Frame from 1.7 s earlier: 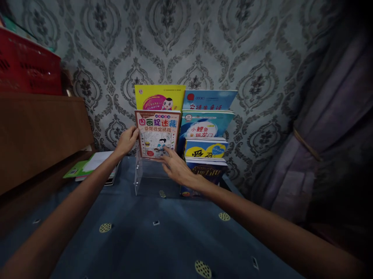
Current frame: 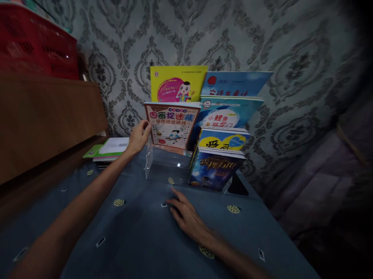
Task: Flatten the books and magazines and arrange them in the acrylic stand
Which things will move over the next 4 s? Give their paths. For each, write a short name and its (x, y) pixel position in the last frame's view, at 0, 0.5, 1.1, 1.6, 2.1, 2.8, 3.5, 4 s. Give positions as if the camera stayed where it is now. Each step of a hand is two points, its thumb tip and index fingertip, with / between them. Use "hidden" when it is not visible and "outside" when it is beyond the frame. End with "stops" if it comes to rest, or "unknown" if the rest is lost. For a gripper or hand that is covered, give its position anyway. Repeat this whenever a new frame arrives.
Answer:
white Vatti manual booklet: (115, 145) (114, 146) (114, 147) (112, 149) (112, 184) (155, 221) (173, 238) (177, 241)
left hand: (149, 126)/(150, 127) (131, 157)/(123, 148) (120, 161)/(119, 150) (113, 159)/(116, 157) (133, 192)/(133, 193) (146, 208)/(146, 198) (156, 214)/(156, 210) (173, 230)/(176, 218)
right hand: (172, 210)/(165, 203) (173, 210)/(167, 205) (174, 211)/(167, 205) (173, 211)/(167, 205) (173, 210)/(166, 204) (165, 231)/(159, 226) (188, 232)/(183, 216) (192, 234)/(183, 217)

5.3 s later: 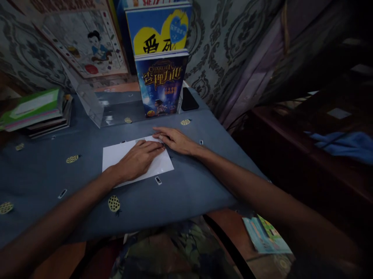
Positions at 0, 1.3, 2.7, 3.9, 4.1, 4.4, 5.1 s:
white Vatti manual booklet: (137, 160) (144, 168) (138, 158) (136, 154) (136, 151) (136, 152) (136, 155)
left hand: (153, 156)/(166, 151) (97, 193)/(115, 186) (125, 152)/(126, 141) (141, 152)/(155, 145) (147, 170)/(162, 164) (146, 167)/(159, 160) (121, 137)/(128, 132)
right hand: (159, 137)/(150, 129) (157, 144)/(150, 138) (129, 150)/(120, 140) (151, 134)/(145, 129) (149, 135)/(145, 128) (148, 137)/(145, 128) (143, 138)/(140, 131)

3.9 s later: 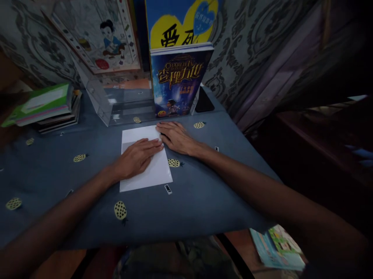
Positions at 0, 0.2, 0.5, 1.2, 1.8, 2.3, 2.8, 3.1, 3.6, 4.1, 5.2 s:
left hand: (150, 156)/(164, 149) (155, 177)/(172, 171) (155, 174)/(170, 167) (128, 138)/(136, 133) (127, 140)/(135, 133) (135, 142)/(141, 134) (139, 144)/(144, 135) (124, 144)/(128, 136) (123, 149)/(130, 140) (111, 200)/(126, 187) (131, 147)/(133, 137)
right hand: (160, 136)/(154, 130) (159, 138)/(154, 129) (158, 139)/(154, 129) (152, 140)/(149, 133) (157, 141)/(154, 130) (156, 141)/(153, 132) (155, 141)/(152, 132) (155, 142)/(152, 132) (134, 145)/(129, 136) (134, 145)/(129, 136) (159, 162)/(149, 151)

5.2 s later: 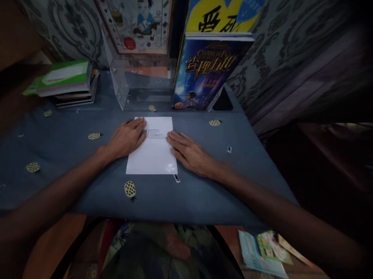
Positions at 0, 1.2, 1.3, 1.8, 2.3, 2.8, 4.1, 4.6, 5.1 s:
white Vatti manual booklet: (153, 145) (153, 147) (153, 146) (151, 147) (151, 149) (154, 151) (152, 146) (143, 136) (140, 150)
left hand: (145, 133)/(147, 124) (168, 135)/(173, 124) (162, 131)/(166, 121) (157, 170)/(164, 143) (161, 204)/(173, 166) (159, 203)/(175, 175) (130, 165)/(146, 160) (106, 120)/(112, 125) (112, 139)/(108, 150)
right hand: (172, 151)/(163, 140) (177, 188)/(164, 174) (177, 188)/(164, 174) (177, 188)/(163, 175) (180, 190)/(167, 180) (188, 177)/(172, 170) (179, 132)/(171, 141) (176, 128)/(171, 129) (159, 125)/(156, 120)

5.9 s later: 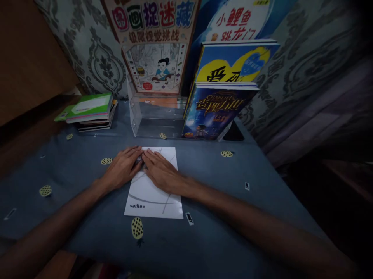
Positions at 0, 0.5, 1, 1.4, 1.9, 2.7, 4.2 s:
white Vatti manual booklet: (155, 181) (154, 181) (159, 182) (160, 181) (156, 171) stops
left hand: (141, 161)/(144, 152) (143, 163)/(147, 152) (169, 189)/(179, 171) (169, 229)/(190, 210) (156, 179)/(164, 161) (147, 165)/(149, 148) (143, 150)/(142, 138)
right hand: (144, 169)/(140, 156) (170, 163)/(164, 151) (171, 158)/(167, 146) (170, 163)/(169, 147) (168, 155)/(164, 145) (137, 226)/(126, 196) (165, 200)/(165, 162)

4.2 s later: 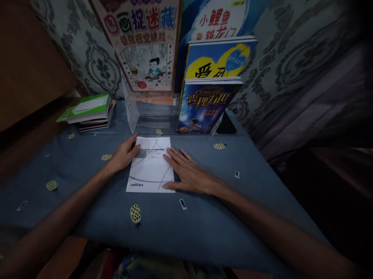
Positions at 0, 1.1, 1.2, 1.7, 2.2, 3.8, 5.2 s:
white Vatti manual booklet: (152, 164) (151, 136) (150, 138) (150, 136) (147, 135) (137, 42) (143, 52)
left hand: (140, 145)/(139, 135) (128, 129)/(137, 130) (129, 132)/(140, 133) (139, 144)/(139, 130) (137, 144)/(139, 123) unknown
right hand: (162, 189)/(162, 156) (167, 145)/(164, 131) (167, 147)/(163, 137) (167, 145)/(165, 142) (163, 139)/(160, 136) (163, 40)/outside (162, 56)/(171, 17)

